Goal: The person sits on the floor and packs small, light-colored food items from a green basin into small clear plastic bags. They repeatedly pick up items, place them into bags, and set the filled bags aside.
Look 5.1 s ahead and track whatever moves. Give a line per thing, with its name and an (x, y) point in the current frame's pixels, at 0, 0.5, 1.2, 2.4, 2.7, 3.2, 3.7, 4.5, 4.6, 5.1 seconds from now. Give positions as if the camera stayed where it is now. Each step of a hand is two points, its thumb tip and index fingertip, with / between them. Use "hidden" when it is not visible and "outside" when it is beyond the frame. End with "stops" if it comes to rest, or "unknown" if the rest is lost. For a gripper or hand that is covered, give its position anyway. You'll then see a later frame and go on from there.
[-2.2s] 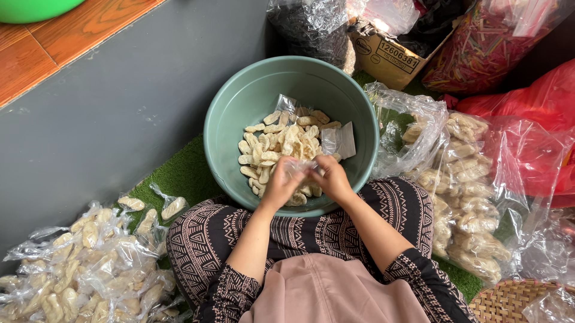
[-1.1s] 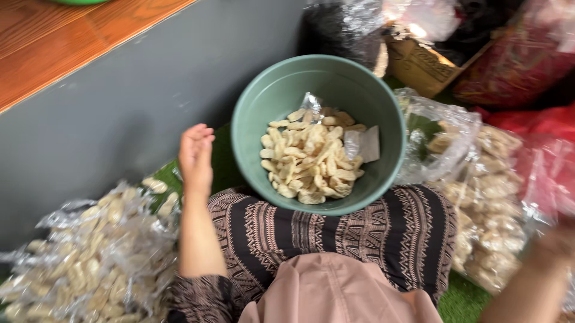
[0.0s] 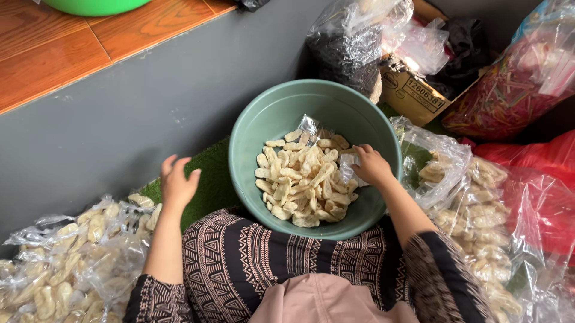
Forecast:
small clear plastic bag: (349, 167) (352, 139) (328, 174) (319, 159) (302, 159) (313, 167) (314, 165) (327, 172) (325, 174) (340, 170)
pale oblong crackers: hidden hidden hidden hidden (328, 172) (338, 164) (316, 171) (320, 172) (321, 178) (334, 182)
left hand: (198, 172)/(188, 160) (305, 161)/(306, 148) (313, 167)/(316, 166) (314, 173)/(307, 170) (302, 170)/(296, 163) (302, 172)/(309, 162) (306, 168)/(314, 165) (325, 183)/(322, 160) (329, 191)/(325, 172) (329, 193)/(329, 194)
right hand: (353, 167)/(356, 145) (361, 147)/(364, 149) (339, 184)/(332, 184) (333, 168)/(339, 171) (323, 173)/(323, 164) (346, 166)/(352, 156) (322, 183)/(324, 178) (334, 180)/(332, 175) (333, 183)/(330, 178) (350, 165)/(357, 149)

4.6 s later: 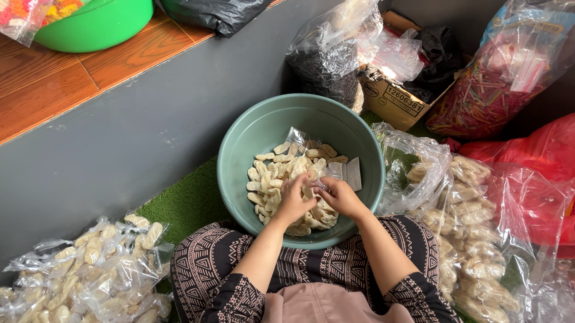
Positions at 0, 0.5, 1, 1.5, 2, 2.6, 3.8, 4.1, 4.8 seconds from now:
small clear plastic bag: (311, 182) (325, 177) (332, 185) (287, 183) (304, 190) (312, 195) (312, 186) (309, 188) (304, 185)
pale oblong crackers: (307, 187) (320, 189) (327, 187) hidden hidden hidden hidden hidden hidden
left hand: (316, 198)/(311, 181) (317, 201)/(318, 202) (322, 197)/(319, 195) (280, 171)/(287, 176) (297, 187)/(301, 183) (310, 195)/(310, 185) (310, 191)/(307, 188) (306, 188)/(304, 187) (304, 188)/(301, 187)
right hand: (318, 190)/(315, 186) (333, 171)/(339, 156) (346, 167)/(347, 166) (290, 205)/(294, 198) (305, 191)/(303, 187) (311, 186)/(314, 187) (315, 184)/(312, 179) (311, 188)/(310, 183) (309, 195)/(305, 178)

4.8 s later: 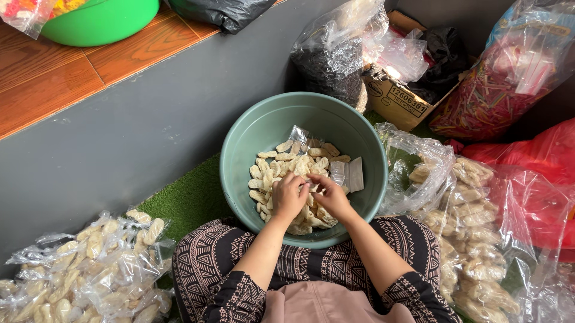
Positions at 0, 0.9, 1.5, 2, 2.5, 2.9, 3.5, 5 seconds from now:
small clear plastic bag: (306, 183) (189, 167) (197, 197) stops
small clear plastic bag: (298, 136) (298, 136) (302, 139) (311, 139) (325, 148) (300, 175) (311, 181) (301, 180)
pale oblong crackers: hidden (193, 167) (198, 196) stops
left hand: (307, 186)/(305, 185) (182, 160)/(179, 162) (302, 146)/(296, 144) (307, 145)/(305, 143) (314, 152)/(310, 148) (283, 170)/(274, 165) (306, 181)/(307, 183) (295, 179)/(303, 175)
right hand: (312, 193)/(308, 176) (328, 173)/(334, 157) (320, 188)/(320, 181) (319, 184)/(319, 178) (348, 166)/(340, 156) (324, 181)/(322, 182) (318, 183)/(326, 186) (303, 200)/(301, 189)

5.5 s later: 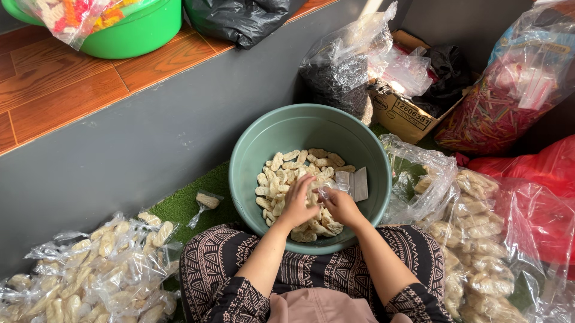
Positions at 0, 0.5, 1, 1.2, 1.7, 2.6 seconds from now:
small clear plastic bag: (322, 188) (327, 185) (336, 199) (336, 192) (301, 175) (316, 192)
pale oblong crackers: (314, 193) (322, 190) (333, 210) (331, 199) (300, 171) hidden
left hand: (318, 204)/(316, 178) (315, 202)/(317, 202) (330, 221)/(325, 211) (329, 208)/(321, 189) (300, 181)/(310, 187) (312, 198)/(315, 189)
right hand: (323, 199)/(320, 194) (340, 176)/(346, 166) (345, 178)/(340, 181) (353, 174)/(353, 176) (303, 207)/(301, 204) (318, 193)/(319, 190)

